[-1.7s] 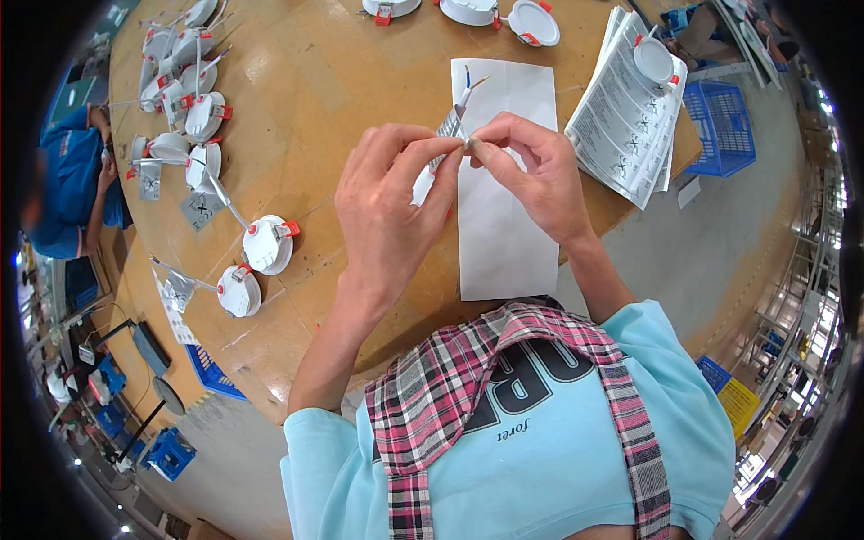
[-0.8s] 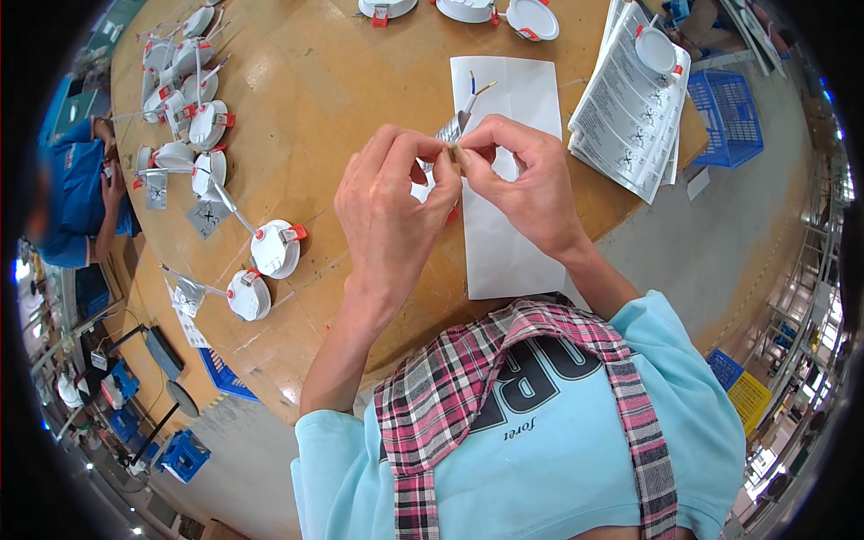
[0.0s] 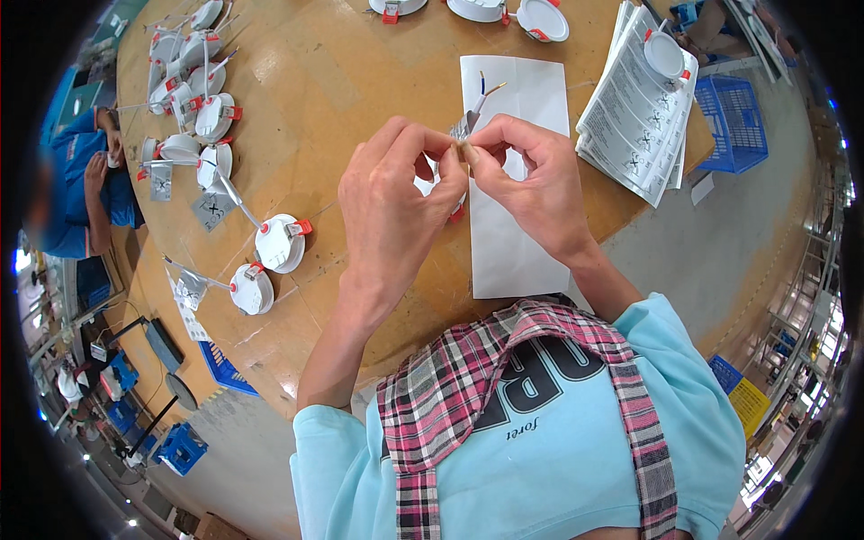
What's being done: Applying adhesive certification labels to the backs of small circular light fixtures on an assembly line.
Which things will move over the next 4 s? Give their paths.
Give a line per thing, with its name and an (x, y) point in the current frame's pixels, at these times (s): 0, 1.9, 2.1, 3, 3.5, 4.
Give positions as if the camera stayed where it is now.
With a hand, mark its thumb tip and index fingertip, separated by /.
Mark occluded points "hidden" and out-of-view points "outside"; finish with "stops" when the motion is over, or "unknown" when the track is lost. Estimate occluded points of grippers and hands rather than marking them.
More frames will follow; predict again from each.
silver certification label: (462, 128) (453, 170) (456, 166) stops
right hand: (472, 156)/(469, 154) (495, 168)/(480, 166) (490, 153)/(473, 157) (473, 139)/(471, 138) (462, 143)/(460, 152) (467, 147)/(464, 145)

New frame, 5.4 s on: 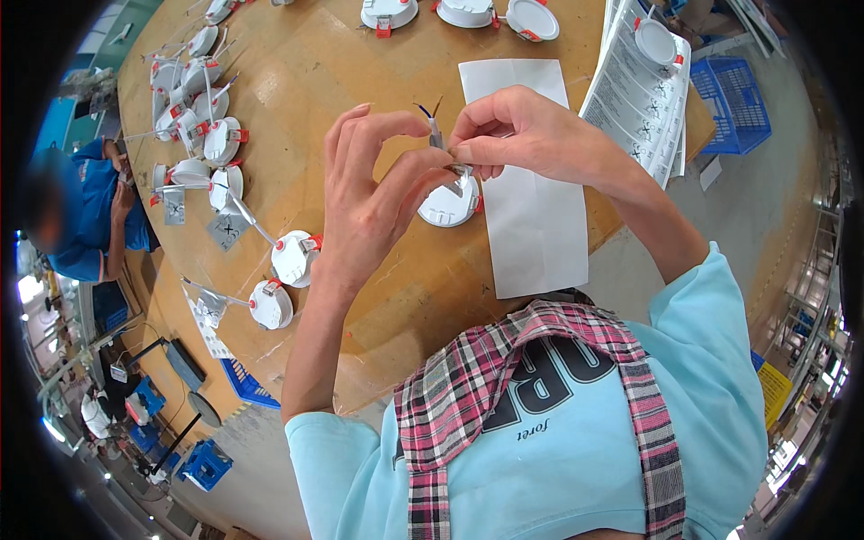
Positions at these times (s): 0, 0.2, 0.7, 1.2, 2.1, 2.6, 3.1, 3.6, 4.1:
silver certification label: (455, 174) (457, 175) (465, 136) (445, 173) (428, 176) (429, 179) (431, 173) (428, 179) (430, 186)
left hand: (444, 176)/(441, 156) (442, 173)/(439, 158) (435, 181)/(427, 165) (433, 171)/(433, 153) (414, 173)/(412, 160) (421, 170)/(415, 160) (426, 178)/(430, 151) (421, 185)/(410, 168) (424, 188)/(415, 168)
right hand: (457, 152)/(456, 161) (454, 154)/(454, 163) (474, 114)/(475, 127) (441, 146)/(441, 163) (436, 147)/(437, 160) (446, 161)/(452, 166) (433, 157)/(442, 175) (435, 171)/(445, 182) (435, 168)/(444, 183)

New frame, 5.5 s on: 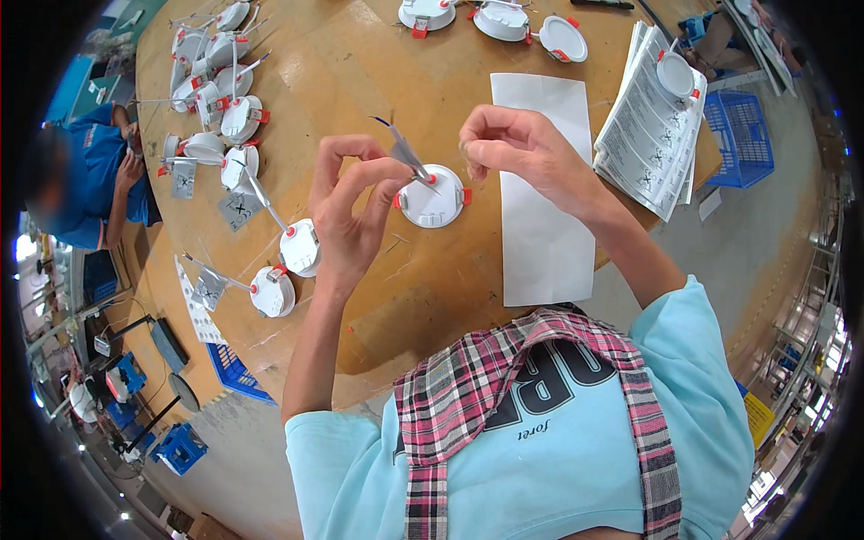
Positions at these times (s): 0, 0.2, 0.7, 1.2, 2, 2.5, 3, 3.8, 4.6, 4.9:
round white downlight with red clips and cable: (432, 197) (431, 201) (438, 202) (436, 190) (425, 194) (428, 194) (426, 205) (439, 208) (481, 250) (466, 240)
silver certification label: (406, 157) (431, 183) (439, 183) (433, 149) (412, 144) (425, 154) (425, 163) (444, 171) (462, 174) (479, 166)
left hand: (410, 182)/(410, 172) (417, 181)/(421, 170) (426, 183)/(430, 175) (398, 188)/(375, 151) (413, 166)/(424, 179) (428, 174)/(417, 182) (421, 178)/(408, 191) (422, 179)/(417, 208) (404, 187)/(387, 190) (362, 164)/(372, 149)
right hand: (465, 152)/(461, 162) (444, 168)/(438, 167) (445, 167)/(443, 177) (440, 148)/(443, 150) (418, 175)/(426, 169) (431, 164)/(435, 175) (443, 155)/(455, 166) (466, 174)/(459, 171) (518, 176)/(528, 167) (531, 191)/(528, 180)

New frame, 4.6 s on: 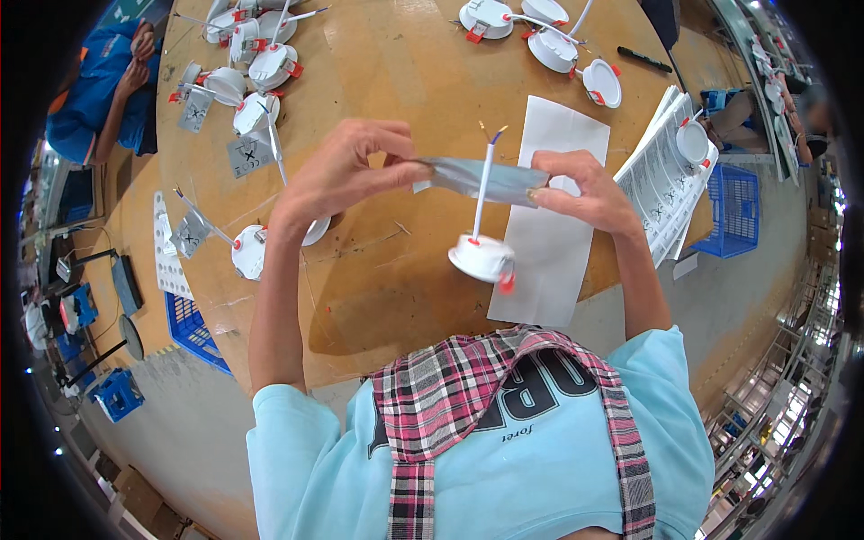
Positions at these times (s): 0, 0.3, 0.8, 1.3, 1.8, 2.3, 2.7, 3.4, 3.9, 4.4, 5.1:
round white downlight with red clips and cable: (482, 258) (467, 245) (472, 257) (442, 279) (467, 267) (439, 236) (458, 230) (458, 224) (464, 225) stops
silver certification label: (482, 181) (497, 178) (494, 186) (428, 182) (481, 181) (486, 184) (458, 168) (469, 169) (482, 158) stops
left hand: (424, 178)/(404, 177) (395, 144)/(402, 133) (494, 238)/(480, 220) (445, 216)/(444, 253) (471, 221)/(491, 224) (466, 247)/(449, 184) (439, 225)/(456, 170) (476, 138)/(491, 135) (468, 138)/(475, 137) (469, 135)/(476, 136) (480, 133)/(482, 136)
right hand: (534, 196)/(543, 190) (542, 213)/(539, 203) (509, 236)/(515, 223) (536, 194)/(530, 184) (508, 197)/(508, 177) (501, 181)/(509, 166) (481, 164)/(492, 153) (494, 171)/(505, 156) (508, 152)/(520, 143) (508, 150)/(520, 137) (514, 170)/(518, 164)

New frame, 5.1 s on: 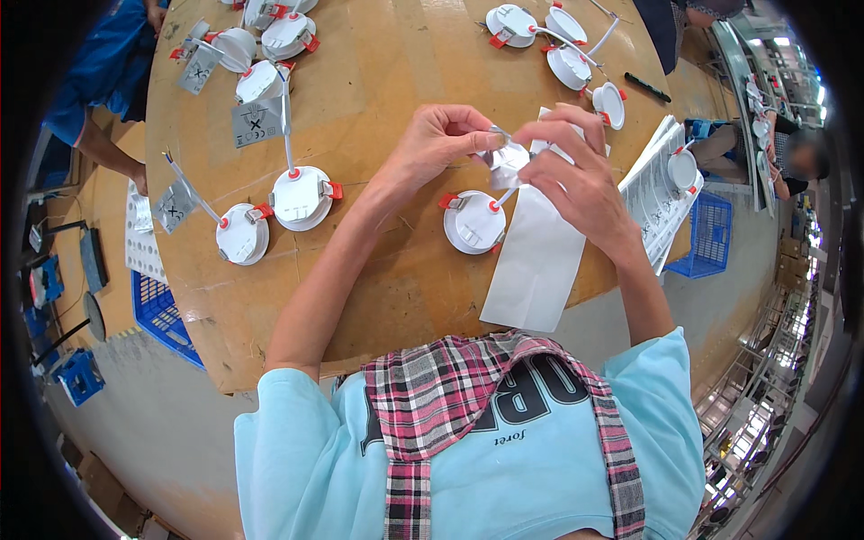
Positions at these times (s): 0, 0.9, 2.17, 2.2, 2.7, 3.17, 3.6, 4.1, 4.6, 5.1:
round white downlight with red clips and cable: (474, 221) (480, 222) (469, 217) (468, 217) (466, 221) (481, 230) (465, 245) (447, 229) (463, 215) (463, 215)
silver certification label: (504, 159) (514, 165) (506, 158) (506, 158) (499, 161) (503, 190) (478, 165) (504, 208) (504, 188) (496, 166)
left hand: (498, 138)/(497, 141) (512, 137)/(508, 140) (500, 136)/(500, 138) (501, 136)/(500, 138) (477, 125)/(491, 122) (493, 215)/(490, 202) (482, 209)/(485, 205) (459, 179)/(448, 178) (437, 168)/(452, 145) (488, 156)/(478, 152)
right hand: (527, 178)/(535, 173) (535, 189)/(535, 170) (528, 156)/(520, 111) (528, 158)/(519, 113) (526, 178)/(517, 135) (525, 184)/(513, 136) (535, 191)/(526, 104) (518, 203)/(531, 201) (515, 185)/(522, 179) (512, 167)/(516, 156)

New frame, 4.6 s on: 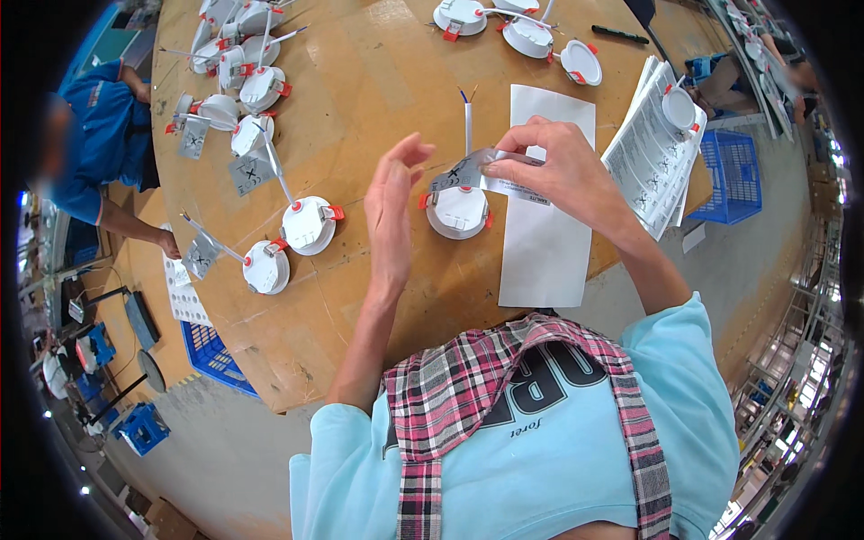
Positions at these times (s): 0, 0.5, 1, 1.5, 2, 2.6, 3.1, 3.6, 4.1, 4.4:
round white downlight with red clips and cable: (458, 209) (458, 209) (458, 209) (458, 209) (454, 211) (464, 208) (471, 214) (473, 206) (475, 195) (473, 194)
silver certification label: (486, 173) (473, 154) (470, 146) (471, 143) (475, 146) (478, 139) (477, 166) (478, 159) (490, 135) (487, 130)
left hand: (416, 169)/(430, 145) (461, 146)/(453, 144) (455, 132)/(450, 135) (455, 130)/(449, 133) (461, 132)/(457, 135) (481, 204)/(467, 176) (470, 118)/(492, 111) (498, 120)/(516, 127) (473, 121)/(482, 118) (465, 120)/(477, 115)
right hand: (494, 167)/(504, 160) (486, 150)/(492, 139) (486, 143)/(488, 133) (486, 138)/(487, 126) (488, 140)/(497, 117) (490, 132)/(506, 136) (494, 155)/(503, 140) (504, 158)/(508, 140) (508, 134)/(515, 127) (507, 125)/(512, 121)

